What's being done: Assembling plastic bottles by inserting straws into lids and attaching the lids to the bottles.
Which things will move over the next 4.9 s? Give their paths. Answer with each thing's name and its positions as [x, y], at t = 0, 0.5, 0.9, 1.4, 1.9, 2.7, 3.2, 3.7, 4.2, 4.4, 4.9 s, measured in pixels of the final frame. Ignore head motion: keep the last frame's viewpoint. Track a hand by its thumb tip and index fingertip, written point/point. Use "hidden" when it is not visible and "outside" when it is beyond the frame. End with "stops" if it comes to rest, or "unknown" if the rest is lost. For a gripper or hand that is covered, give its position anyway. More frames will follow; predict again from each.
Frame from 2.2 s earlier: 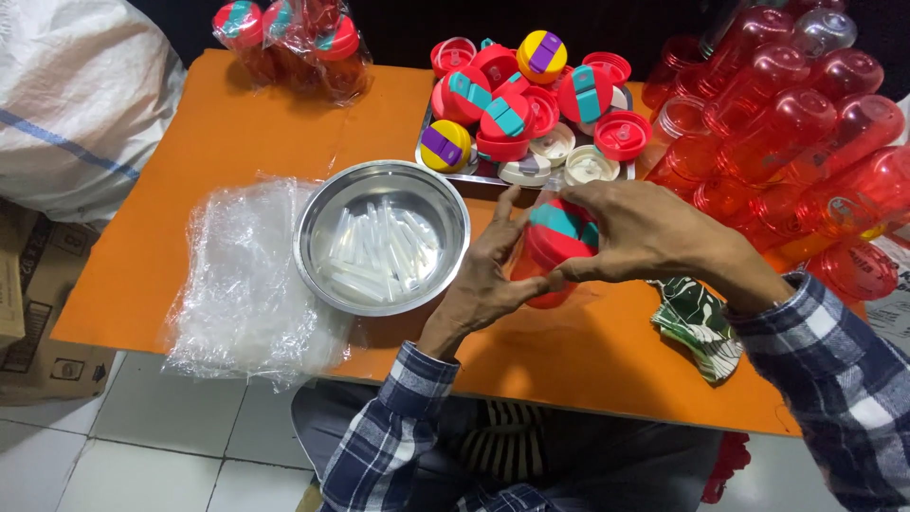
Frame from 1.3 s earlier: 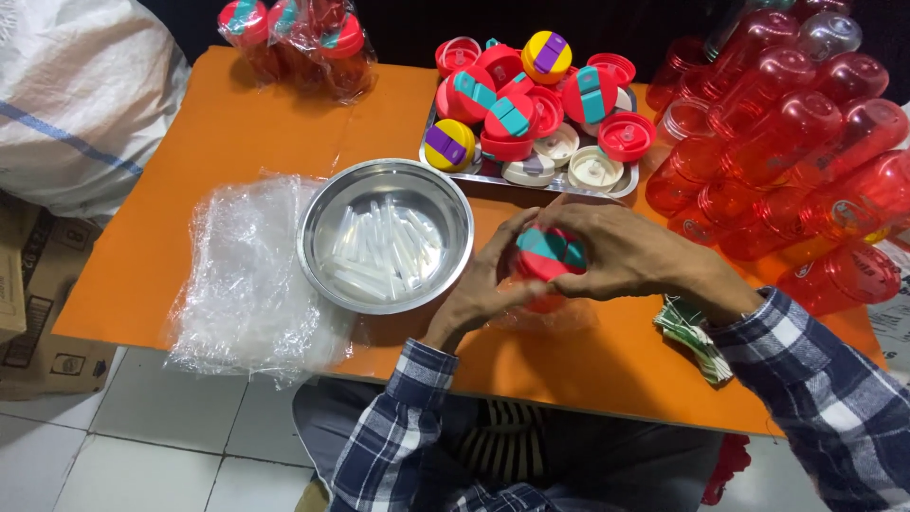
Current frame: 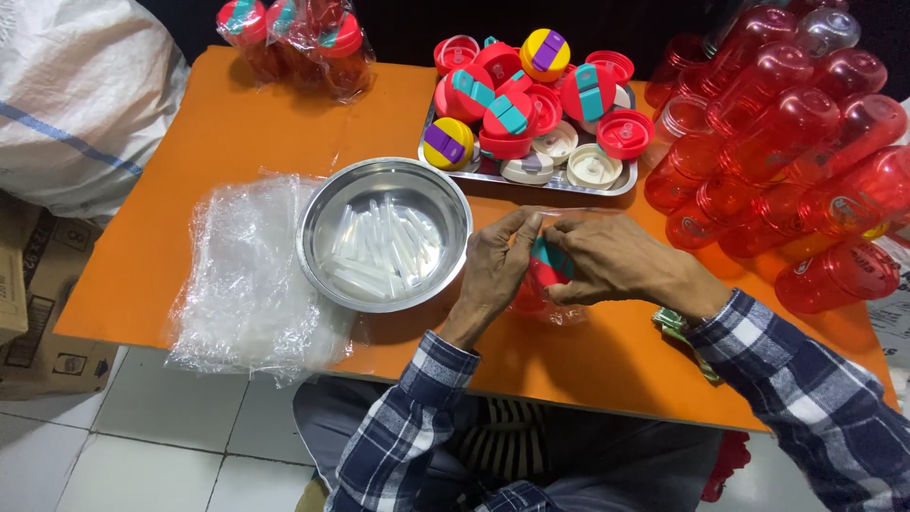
clear plastic bag: [545, 280] [551, 280] [557, 265] [549, 257] [555, 253] [544, 253] [542, 256] [551, 258] [568, 253] [568, 253] [559, 257]
left hand: [540, 217]/[552, 213] [532, 241]/[529, 253] [541, 236]/[543, 250] [521, 219]/[517, 234] [530, 221]/[527, 229] [554, 308]/[506, 237] [556, 309]/[513, 236] [554, 325]/[496, 236] [524, 312]/[529, 254] [518, 287]/[542, 270] [511, 267]/[497, 264]
right hand: [553, 295]/[553, 245] [555, 293]/[551, 239] [559, 297]/[569, 260] [546, 259]/[560, 245] [571, 252]/[567, 250] [546, 297]/[565, 246] [557, 301]/[540, 232] [581, 252]/[561, 234] [671, 280]/[614, 246] [648, 258]/[605, 252] [653, 243]/[617, 241]

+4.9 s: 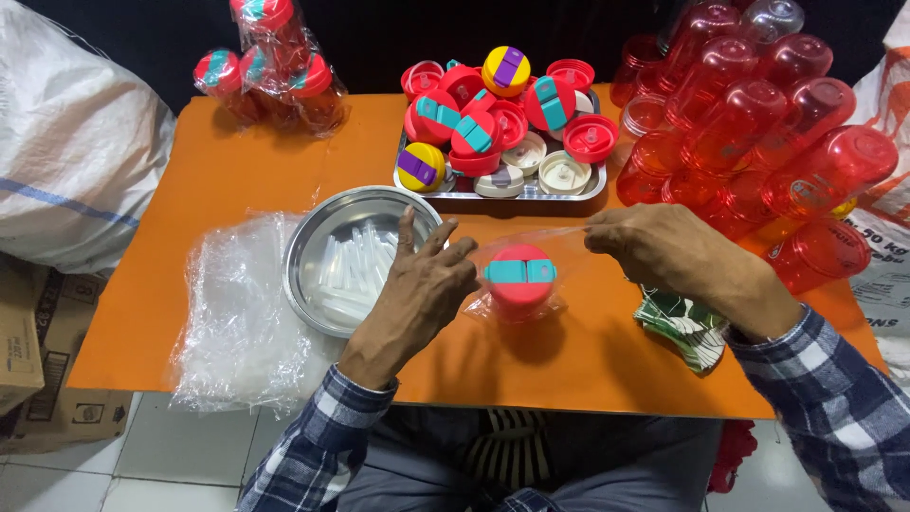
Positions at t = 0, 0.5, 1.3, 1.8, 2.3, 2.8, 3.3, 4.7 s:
clear plastic bag: [523, 269] [527, 268] [520, 260] [519, 262] [502, 261] [504, 269] [508, 270] [520, 262]
left hand: [479, 283]/[466, 282] [486, 275]/[455, 291] [471, 246]/[466, 232] [497, 310]/[469, 229] [479, 257]/[475, 241] [516, 316]/[460, 240] [523, 320]/[475, 247] [498, 285]/[480, 256]
right hand: [617, 245]/[584, 246] [603, 252]/[595, 235] [602, 218]/[582, 156] [559, 309]/[582, 207] [527, 216]/[511, 217] [512, 251]/[524, 241] [522, 309]/[534, 267] [556, 292]/[551, 245]

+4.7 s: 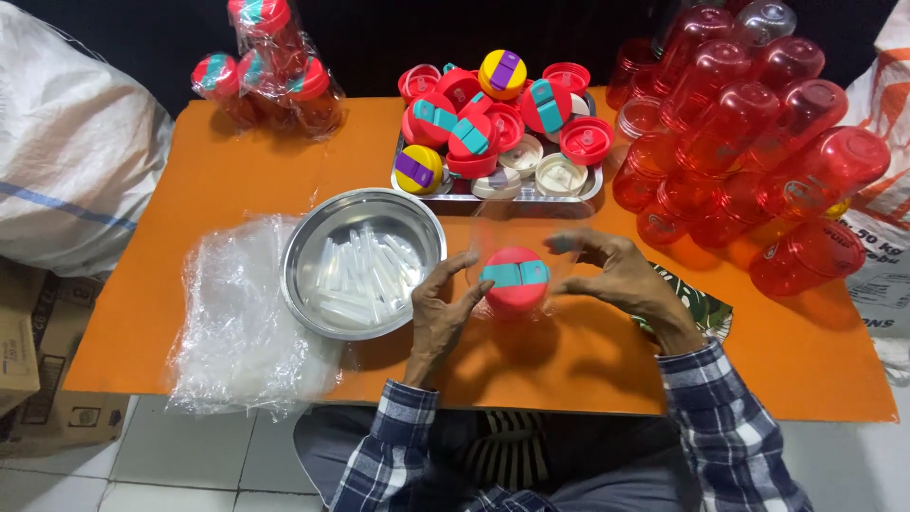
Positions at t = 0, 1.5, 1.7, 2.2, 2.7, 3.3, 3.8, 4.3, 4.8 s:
clear plastic bag: [518, 263] [512, 263] [512, 265] [512, 273] [514, 280] [519, 289] stops
left hand: [496, 286]/[477, 257] [476, 260]/[468, 253] [471, 258]/[468, 250] [463, 265]/[467, 264] [445, 242]/[464, 269] [472, 292]/[469, 264] [495, 300]/[475, 278] [493, 299]/[471, 270] [485, 302]/[440, 260]
right hand: [553, 293]/[548, 246] [557, 259]/[550, 252] [564, 263]/[558, 250] [569, 270]/[560, 260] [585, 250]/[565, 264] [569, 278]/[560, 252] [574, 277]/[565, 252] [577, 287]/[570, 300] [576, 306]/[571, 296]

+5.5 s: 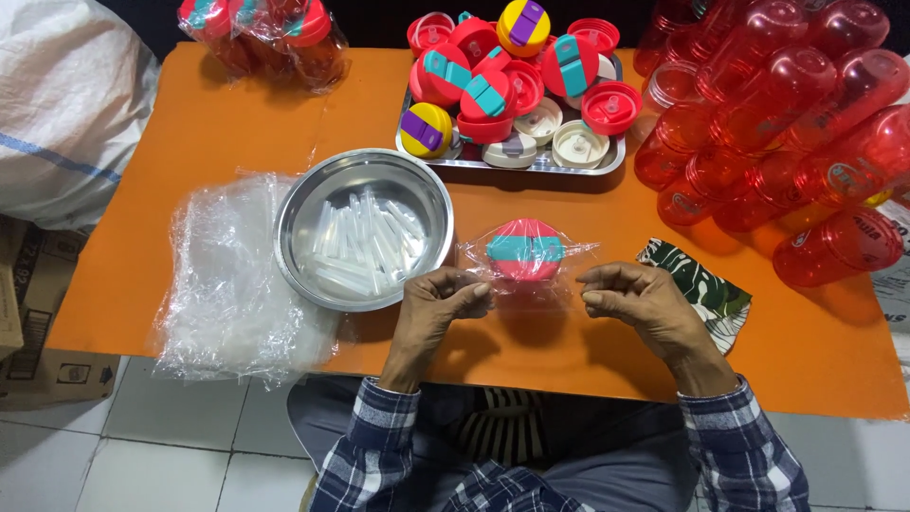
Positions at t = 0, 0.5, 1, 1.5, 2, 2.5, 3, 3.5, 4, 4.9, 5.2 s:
clear plastic bag: [526, 267] [527, 266] [527, 263] [527, 259] [527, 259] [524, 257] [505, 258] stops
left hand: [491, 286]/[485, 282] [486, 282]/[487, 269] [485, 280]/[482, 267] [491, 279]/[489, 271] [495, 277]/[493, 269] [488, 277]/[491, 272] [494, 274]/[490, 263] [480, 273]/[468, 255] [496, 307]/[488, 266] [516, 316]/[477, 258] [516, 315]/[472, 263]
right hand: [589, 301]/[584, 278] [584, 294]/[580, 278] [577, 280]/[573, 273] [583, 268]/[582, 260] [576, 273]/[574, 253] [649, 277]/[653, 251] [492, 289]/[502, 204] [507, 280]/[511, 208] [508, 276]/[514, 211] [502, 275]/[516, 209] [498, 290]/[513, 206]

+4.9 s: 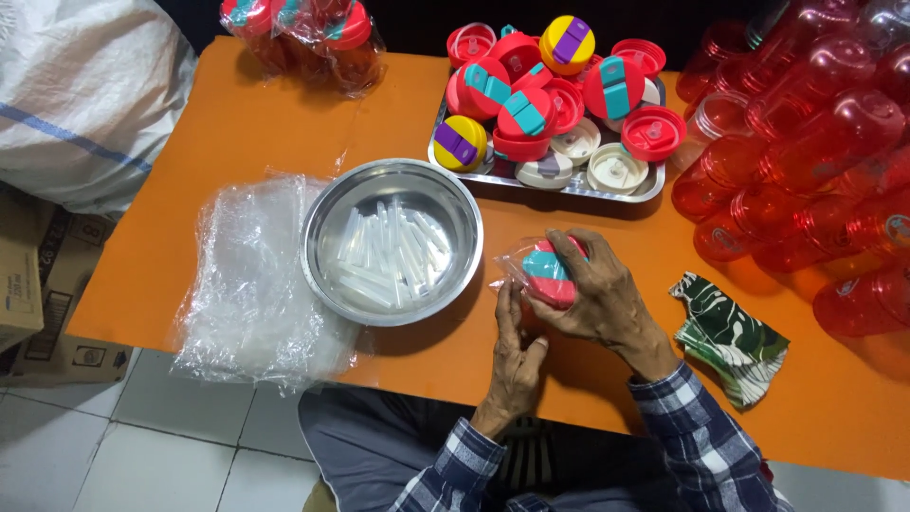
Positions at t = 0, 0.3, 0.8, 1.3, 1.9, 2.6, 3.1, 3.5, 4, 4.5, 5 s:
clear plastic bag: [537, 274] [535, 276] [552, 280] [560, 281] [560, 279] [560, 274] [558, 276] [562, 272] [544, 269] [540, 268] [533, 267]
left hand: [542, 343]/[505, 279] [540, 340]/[499, 284] [599, 315]/[496, 251] [592, 299]/[503, 240] [595, 297]/[524, 243] [598, 295]/[524, 246] [595, 297]/[528, 249] [598, 302]/[527, 249] [587, 292]/[520, 241] [571, 288]/[512, 238] [560, 335]/[504, 281]
right hand: [530, 299]/[550, 233] [526, 316]/[547, 230] [585, 251]/[557, 218] [605, 294]/[627, 228] [587, 303]/[589, 284] [586, 296]/[578, 274] [587, 297]/[583, 288] [581, 306]/[630, 248] [515, 286]/[544, 227] [519, 274]/[542, 232] [505, 299]/[547, 231]

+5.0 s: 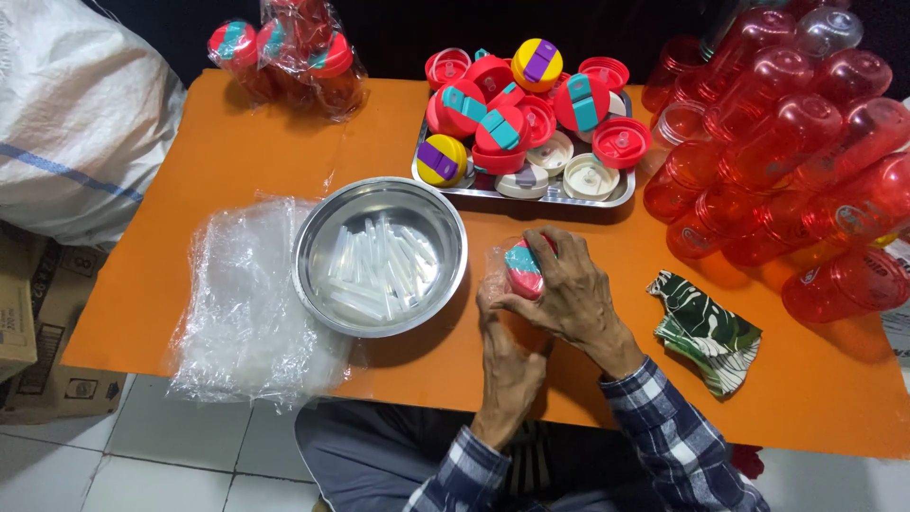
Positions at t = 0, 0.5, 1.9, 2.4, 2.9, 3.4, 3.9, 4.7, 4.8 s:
red bottle with red and teal lid: [525, 272] [526, 270] [538, 293] [540, 305] [545, 307] [553, 303] [544, 303] [349, 97] [347, 85]
clear plastic bag: [516, 273] [518, 271] [537, 301] [538, 311] [543, 311] [551, 304] [544, 303] [352, 98] [350, 88]
left hand: [545, 337]/[490, 287] [552, 339]/[511, 291] [496, 293]/[506, 270] [508, 292]/[522, 276] [581, 344]/[533, 264] [581, 345]/[528, 269] [578, 328]/[511, 265] [400, 109]/[310, 72] [390, 96]/[308, 60]
right hand: [491, 305]/[527, 239] [511, 279]/[529, 235] [564, 314]/[552, 251] [567, 338]/[514, 267] [565, 343]/[524, 275] [542, 355]/[579, 247] [566, 339]/[576, 269] [441, 216]/[467, 159] [452, 222]/[464, 184]

